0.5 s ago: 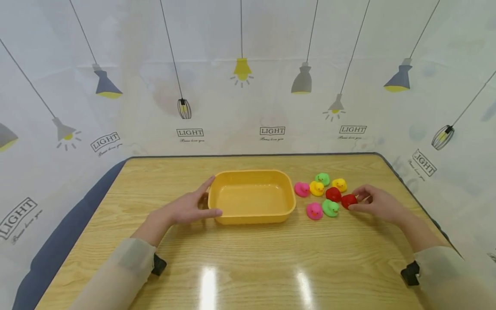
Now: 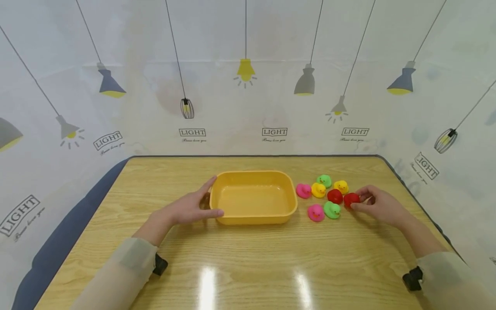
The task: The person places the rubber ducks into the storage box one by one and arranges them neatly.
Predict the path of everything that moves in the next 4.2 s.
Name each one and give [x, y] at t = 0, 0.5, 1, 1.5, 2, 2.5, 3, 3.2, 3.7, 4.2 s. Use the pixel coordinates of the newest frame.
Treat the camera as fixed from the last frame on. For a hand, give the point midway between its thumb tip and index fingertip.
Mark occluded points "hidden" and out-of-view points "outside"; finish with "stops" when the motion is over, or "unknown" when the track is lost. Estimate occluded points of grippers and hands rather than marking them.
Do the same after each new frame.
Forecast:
red rubber duck: [351, 201] [332, 189] [302, 186] [280, 185] [263, 187] [245, 188] [231, 193] stops
right hand: [347, 199] [331, 191] [302, 187] [282, 185] [265, 187] [247, 188] [234, 191] stops

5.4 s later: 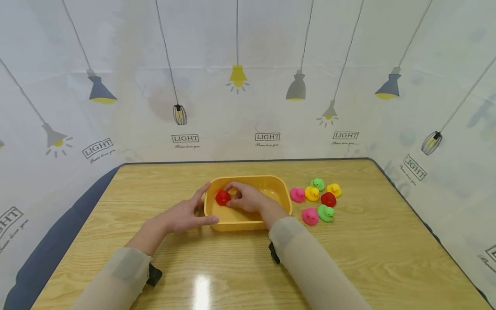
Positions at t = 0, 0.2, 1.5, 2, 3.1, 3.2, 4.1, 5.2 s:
green rubber duck: [326, 214] [326, 214] [326, 214] [326, 214] [327, 215] [328, 215] [328, 212] [272, 192]
right hand: [227, 196] [228, 196] [297, 195] [326, 205] [327, 212] [327, 213] [327, 211] [274, 193]

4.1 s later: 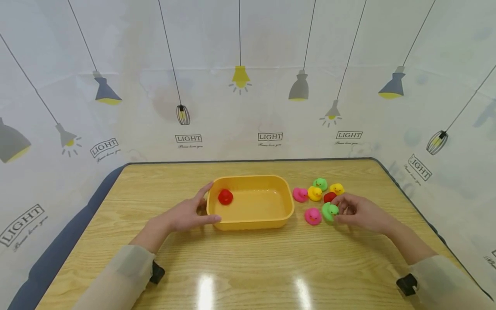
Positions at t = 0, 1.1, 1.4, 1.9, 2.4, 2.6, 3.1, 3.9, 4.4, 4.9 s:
green rubber duck: [330, 212] [274, 192] [259, 190] [244, 195] stops
right hand: [329, 211] [276, 192] [262, 191] [246, 194] [245, 197] [244, 197] [243, 196] stops

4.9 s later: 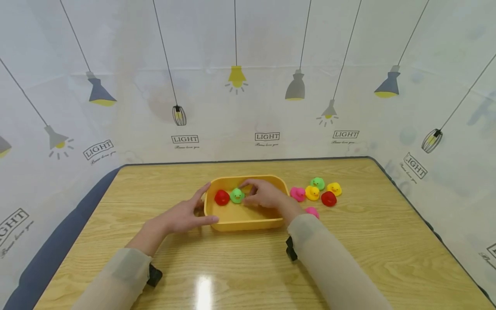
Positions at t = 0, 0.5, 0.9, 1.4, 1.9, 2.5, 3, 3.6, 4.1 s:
right hand: [242, 193] [257, 184] [281, 187] [304, 200] [311, 210] [310, 213] [309, 214] [309, 214] [304, 204]

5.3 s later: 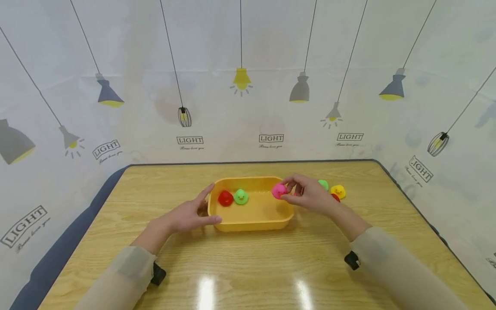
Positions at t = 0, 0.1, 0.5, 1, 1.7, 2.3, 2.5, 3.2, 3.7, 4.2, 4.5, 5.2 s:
pink rubber duck: [279, 191] [275, 191] [262, 190] [256, 191] [257, 196] stops
right hand: [280, 191] [277, 191] [263, 189] [257, 190] [258, 195] [258, 195] [258, 195] [258, 194] [258, 195] [258, 190] [270, 185] [309, 192]

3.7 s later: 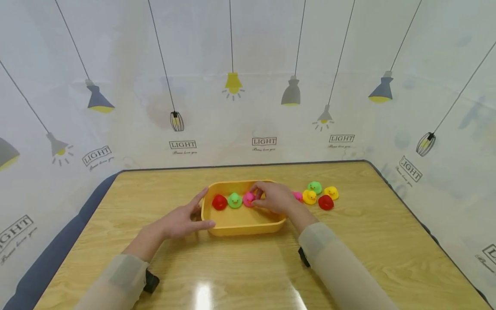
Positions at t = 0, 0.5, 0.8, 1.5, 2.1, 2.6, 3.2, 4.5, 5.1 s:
yellow rubber duck: [331, 193] [331, 193] [331, 193] [331, 193] [331, 193] [331, 193] [331, 191] [333, 190] [333, 183]
right hand: [252, 198] [251, 193] [264, 187] [303, 194] [328, 201] [335, 193] [329, 188] [331, 189] [331, 182]

